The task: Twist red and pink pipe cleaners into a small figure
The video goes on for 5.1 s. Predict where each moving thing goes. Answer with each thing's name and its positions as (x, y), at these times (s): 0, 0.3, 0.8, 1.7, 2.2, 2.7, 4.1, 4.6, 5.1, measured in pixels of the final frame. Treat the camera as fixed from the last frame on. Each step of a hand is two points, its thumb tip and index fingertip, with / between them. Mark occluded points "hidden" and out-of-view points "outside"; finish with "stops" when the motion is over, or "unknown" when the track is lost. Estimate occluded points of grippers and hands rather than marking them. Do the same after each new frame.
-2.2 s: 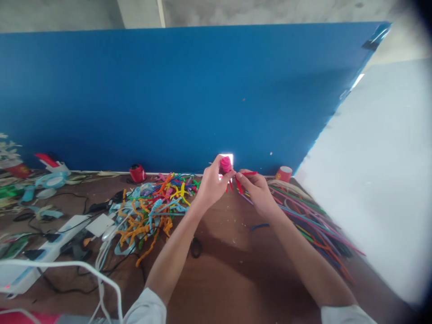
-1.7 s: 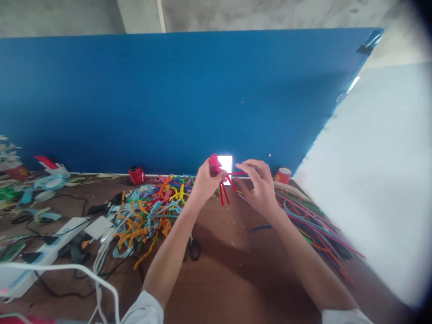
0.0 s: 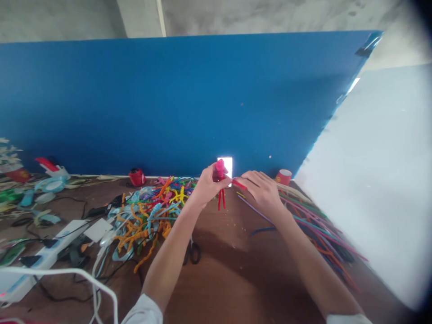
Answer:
left hand: (235, 180)/(227, 175) (237, 178)/(230, 175) (234, 176)/(226, 168) (237, 177)/(227, 170) (233, 175)/(225, 170) (239, 178)/(234, 169) (237, 178)/(233, 182) (237, 175)/(225, 174) (237, 179)/(233, 179)
right hand: (239, 186)/(235, 185) (238, 178)/(239, 188) (241, 177)/(242, 173) (240, 177)/(240, 184) (240, 183)/(237, 182) (241, 175)/(242, 186) (240, 177)/(240, 185) (243, 185)/(237, 178) (241, 179)/(245, 187)

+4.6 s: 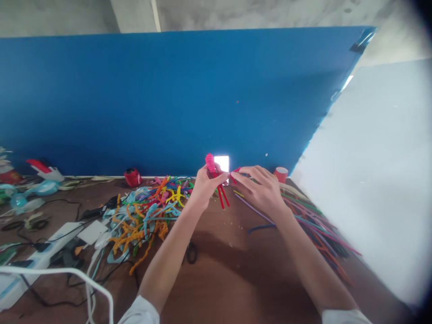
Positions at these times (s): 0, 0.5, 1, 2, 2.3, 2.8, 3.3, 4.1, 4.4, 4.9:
left hand: (232, 174)/(220, 173) (232, 177)/(228, 178) (233, 175)/(228, 170) (228, 177)/(220, 169) (231, 176)/(225, 168) (228, 176)/(218, 170) (234, 180)/(223, 173) (235, 179)/(223, 174) (232, 179)/(224, 175) (226, 172)/(216, 170)
right hand: (238, 183)/(232, 176) (236, 177)/(241, 185) (237, 174)/(242, 185) (234, 180)/(235, 186) (234, 177)/(235, 187) (236, 183)/(229, 181) (233, 177)/(236, 189) (238, 186)/(232, 181) (234, 179)/(238, 190) (237, 179)/(233, 172)

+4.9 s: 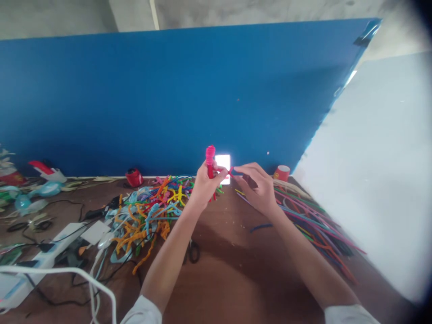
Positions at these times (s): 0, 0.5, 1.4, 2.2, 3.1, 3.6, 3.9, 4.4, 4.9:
red and pink pipe cleaner figure: (211, 166) (214, 167) (220, 167) (222, 167) (215, 168) (217, 167) (224, 165) (212, 163) (215, 165)
left hand: (227, 171)/(217, 169) (231, 174)/(221, 171) (232, 176)/(224, 176) (231, 176)/(225, 178) (233, 177)/(220, 175) (234, 179)/(224, 176) (230, 177)/(226, 179) (229, 172)/(220, 172) (230, 174)/(223, 174)
right hand: (239, 177)/(234, 171) (238, 181)/(232, 175) (237, 177)/(238, 183) (236, 176)/(238, 184) (240, 182)/(233, 178) (238, 183)/(237, 186) (235, 179)/(237, 186) (236, 178)/(235, 175) (238, 180)/(236, 183)

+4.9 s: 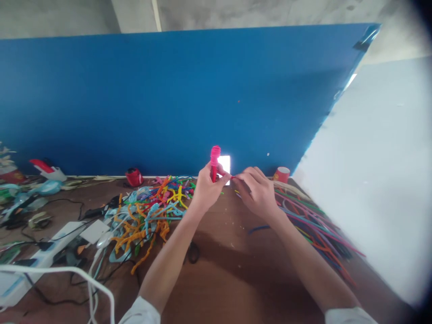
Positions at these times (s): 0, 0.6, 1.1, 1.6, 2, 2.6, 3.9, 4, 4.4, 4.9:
red and pink pipe cleaner figure: (215, 166) (215, 165) (218, 167) (223, 167) (219, 176) (224, 178) (232, 187) stops
left hand: (230, 175)/(223, 175) (235, 178)/(224, 176) (236, 179)/(225, 179) (237, 185)/(231, 178) (212, 161)/(223, 165) (223, 169)/(220, 159) (232, 179)/(228, 184) (231, 179)/(227, 184) (232, 178)/(224, 186) (229, 176)/(222, 185)
right hand: (237, 181)/(236, 183) (239, 180)/(240, 184) (241, 183)/(239, 186) (240, 184)/(245, 193) (239, 182)/(243, 192) (243, 180)/(241, 179) (243, 193)/(245, 191) (242, 192)/(244, 190) (242, 191)/(238, 191) (238, 193)/(229, 185)

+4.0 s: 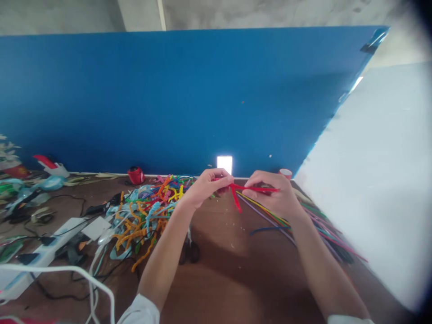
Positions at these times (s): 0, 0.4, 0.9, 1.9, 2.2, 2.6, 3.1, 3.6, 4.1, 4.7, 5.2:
red and pink pipe cleaner figure: (234, 186) (234, 186) (233, 184) (235, 183) (234, 181) (234, 178) (233, 184) (239, 177) (234, 176) (238, 174) (244, 177)
left hand: (235, 179)/(230, 184) (235, 178)/(227, 186) (233, 177)/(225, 186) (237, 183)/(232, 191) (236, 183)/(234, 188) (232, 175)/(231, 188) (234, 177)/(234, 194) (240, 180)/(237, 183) (239, 182)/(237, 178) (240, 178)/(236, 171) (237, 182)/(240, 173)
right hand: (245, 193)/(247, 191) (245, 192)/(241, 192) (241, 194)/(232, 185) (243, 188)/(233, 186) (244, 185)/(240, 188) (244, 180)/(242, 184) (248, 182)/(241, 181) (246, 183)/(242, 183) (244, 180)/(242, 184) (248, 175)/(247, 182) (247, 175)/(250, 183)

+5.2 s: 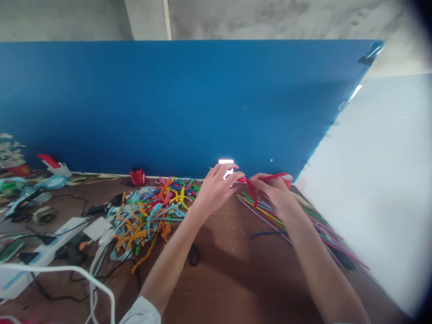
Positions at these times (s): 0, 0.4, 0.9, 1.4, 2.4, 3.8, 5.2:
red and pink pipe cleaner figure: (246, 181) (248, 184) (239, 182) (238, 182) (239, 185) (233, 178) (239, 182)
left hand: (240, 185)/(243, 177) (242, 187)/(245, 184) (238, 180)/(235, 189) (239, 179)/(233, 187) (239, 184)/(238, 192) (234, 180)/(228, 185) (241, 186)/(238, 189)
right hand: (250, 179)/(252, 187) (248, 183)/(249, 189) (247, 187)/(240, 188) (255, 184)/(246, 191) (249, 191)/(237, 186) (248, 181)/(252, 174) (242, 187)/(243, 191)

